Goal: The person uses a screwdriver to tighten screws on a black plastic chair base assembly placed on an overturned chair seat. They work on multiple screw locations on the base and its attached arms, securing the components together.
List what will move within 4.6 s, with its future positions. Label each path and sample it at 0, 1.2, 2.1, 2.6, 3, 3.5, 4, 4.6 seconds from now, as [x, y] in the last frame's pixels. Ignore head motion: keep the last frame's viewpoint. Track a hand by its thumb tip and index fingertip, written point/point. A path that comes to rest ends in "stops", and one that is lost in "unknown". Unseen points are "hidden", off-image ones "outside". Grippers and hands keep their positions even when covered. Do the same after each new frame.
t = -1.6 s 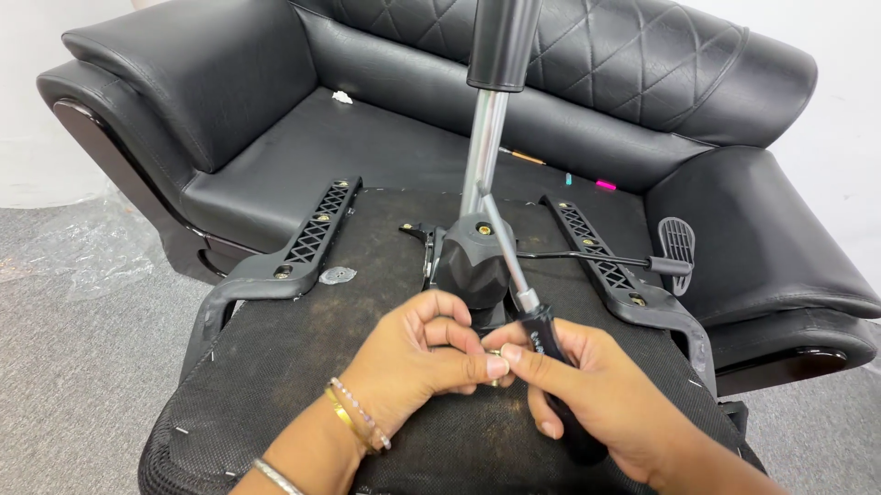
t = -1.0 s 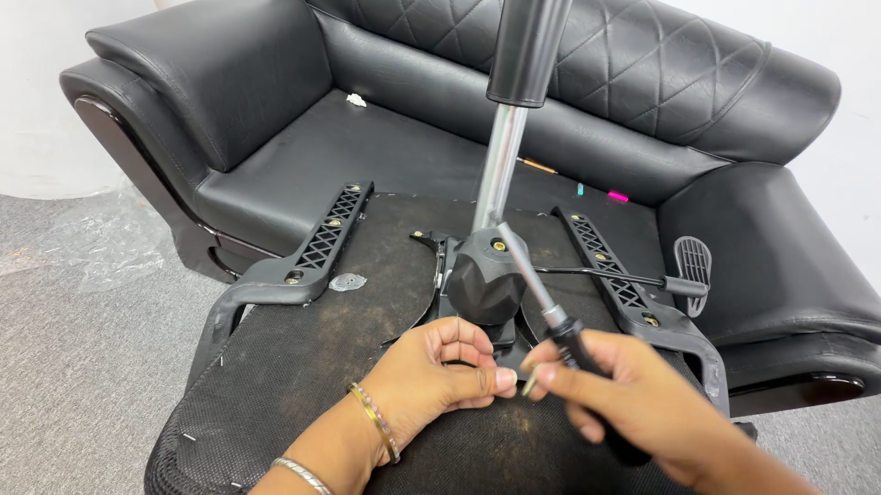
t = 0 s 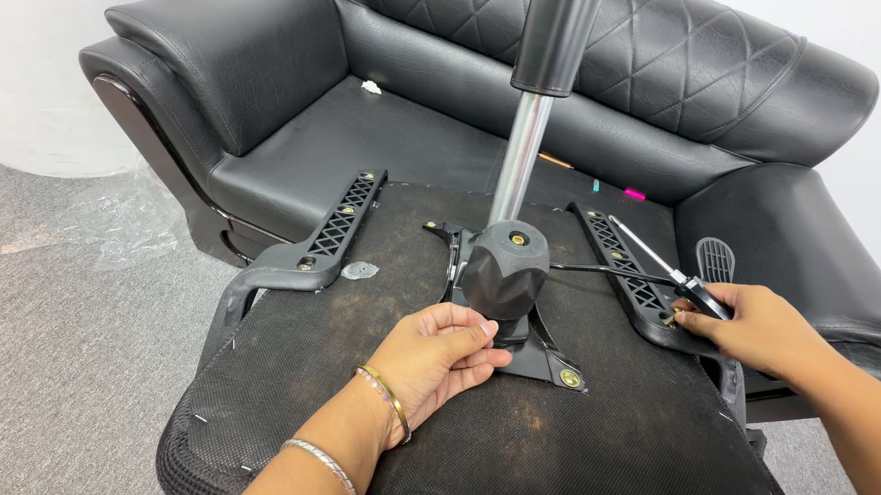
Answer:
black-handled screwdriver: [695, 293] [799, 295] [806, 293] [802, 292] [788, 286] [753, 261] [761, 250] [758, 246]
right hand: [677, 320]/[681, 317] [840, 314]/[829, 286] [852, 309]/[831, 281] [846, 304]/[827, 280] [836, 294]/[813, 267] [777, 255]/[780, 216] [805, 206]/[798, 187] [814, 180]/[784, 175]

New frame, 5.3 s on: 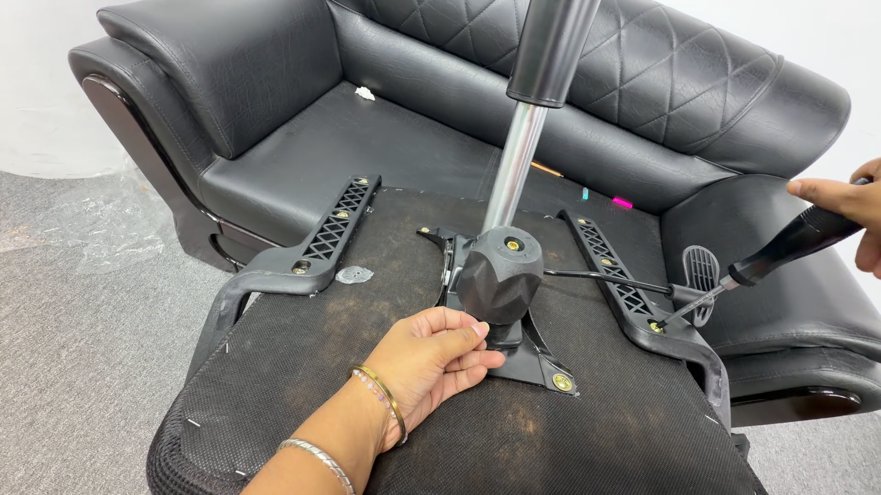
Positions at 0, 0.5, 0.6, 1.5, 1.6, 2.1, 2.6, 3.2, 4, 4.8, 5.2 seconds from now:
black-handled screwdriver: [756, 265] [742, 255] [745, 259] [732, 249] [733, 251] [730, 252] [733, 250] [734, 254] [737, 255] [740, 253] [717, 246]
right hand: [787, 196]/[841, 230] [788, 182]/[776, 189] [788, 179]/[793, 199] [784, 171]/[755, 180] [816, 197]/[757, 182] [809, 187]/[759, 148] [791, 178]/[778, 170] [808, 179]/[776, 159] [779, 182]/[787, 167] [788, 175]/[805, 163] [760, 182]/[752, 150]

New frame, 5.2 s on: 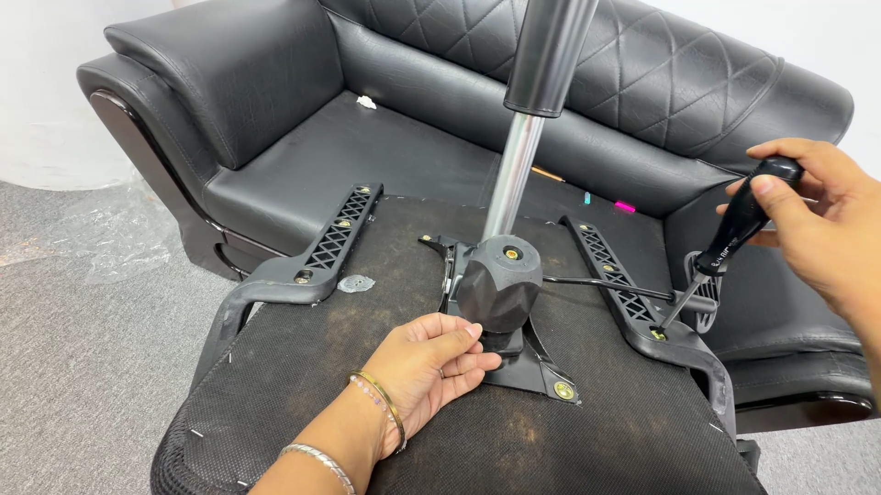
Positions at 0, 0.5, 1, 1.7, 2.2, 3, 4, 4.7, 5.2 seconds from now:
right hand: [763, 184]/[754, 153] [759, 176]/[805, 165] [807, 145]/[783, 162] [816, 151]/[789, 159] [784, 181]/[766, 156] [779, 180]/[779, 155] [794, 178]/[766, 151] [743, 185]/[777, 167] [759, 165]/[761, 175]

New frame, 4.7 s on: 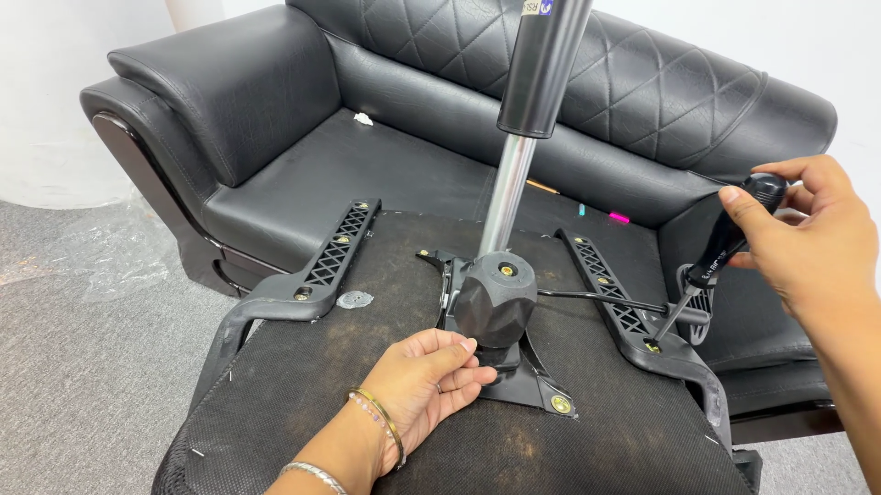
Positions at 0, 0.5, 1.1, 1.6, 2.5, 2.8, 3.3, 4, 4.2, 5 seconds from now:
black-handled screwdriver: [712, 263] [715, 264] [700, 260] [703, 262] [688, 265] [689, 266] [690, 266] [692, 262] [702, 260] [703, 264]
right hand: [730, 199]/[761, 181] [744, 179]/[746, 189] [740, 135]/[722, 183] [750, 136]/[732, 184] [725, 181]/[706, 181] [709, 177]/[718, 201] [709, 169]/[716, 208] [713, 159]/[714, 188] [733, 157]/[728, 186] [761, 173]/[721, 185]

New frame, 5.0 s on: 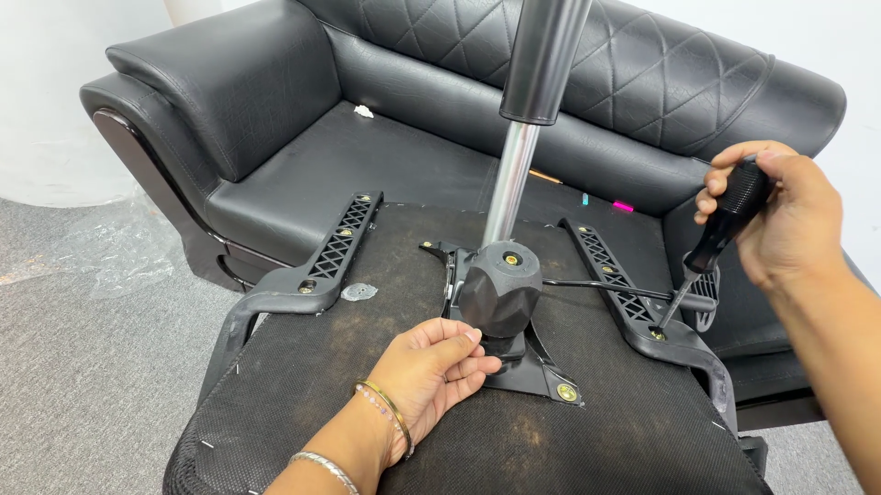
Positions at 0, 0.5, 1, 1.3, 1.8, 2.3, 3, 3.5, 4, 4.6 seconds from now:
black-handled screwdriver: [708, 247] [711, 251] [721, 248] [722, 251] [661, 249] [711, 246] stops
right hand: [765, 154]/[725, 167] [744, 150]/[734, 179] [753, 145]/[752, 188] [756, 145]/[755, 183] [641, 157]/[654, 187] [740, 138]/[739, 170] [764, 132]/[752, 168] [762, 142]/[754, 174] [760, 145]/[762, 180] [761, 139]/[754, 173]

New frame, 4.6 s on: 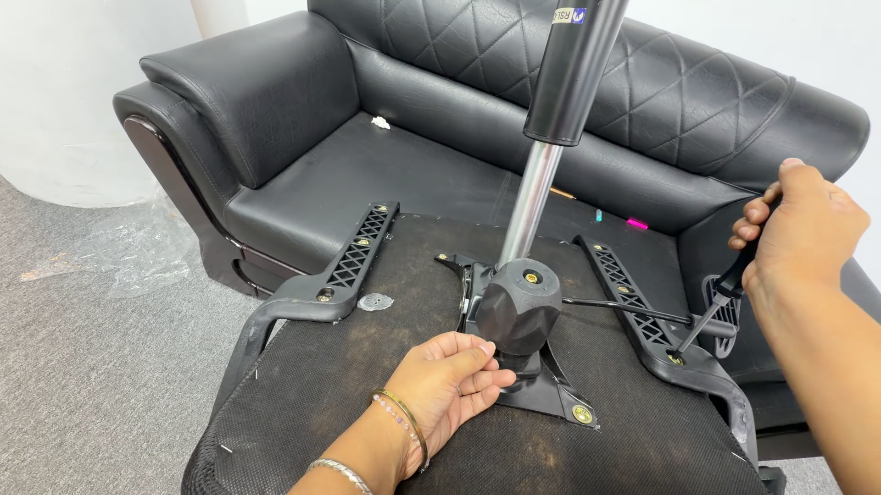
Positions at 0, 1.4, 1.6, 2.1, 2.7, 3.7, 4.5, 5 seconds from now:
black-handled screwdriver: [739, 271] [743, 271] [745, 273] [713, 268] [723, 269] [720, 270] [727, 270] [720, 271]
right hand: [789, 168]/[781, 201] [787, 166]/[779, 197] [814, 157]/[792, 204] [754, 178]/[746, 194] [753, 176]/[752, 192] [747, 175]/[739, 182] [766, 167]/[768, 213] [746, 172]/[743, 199]

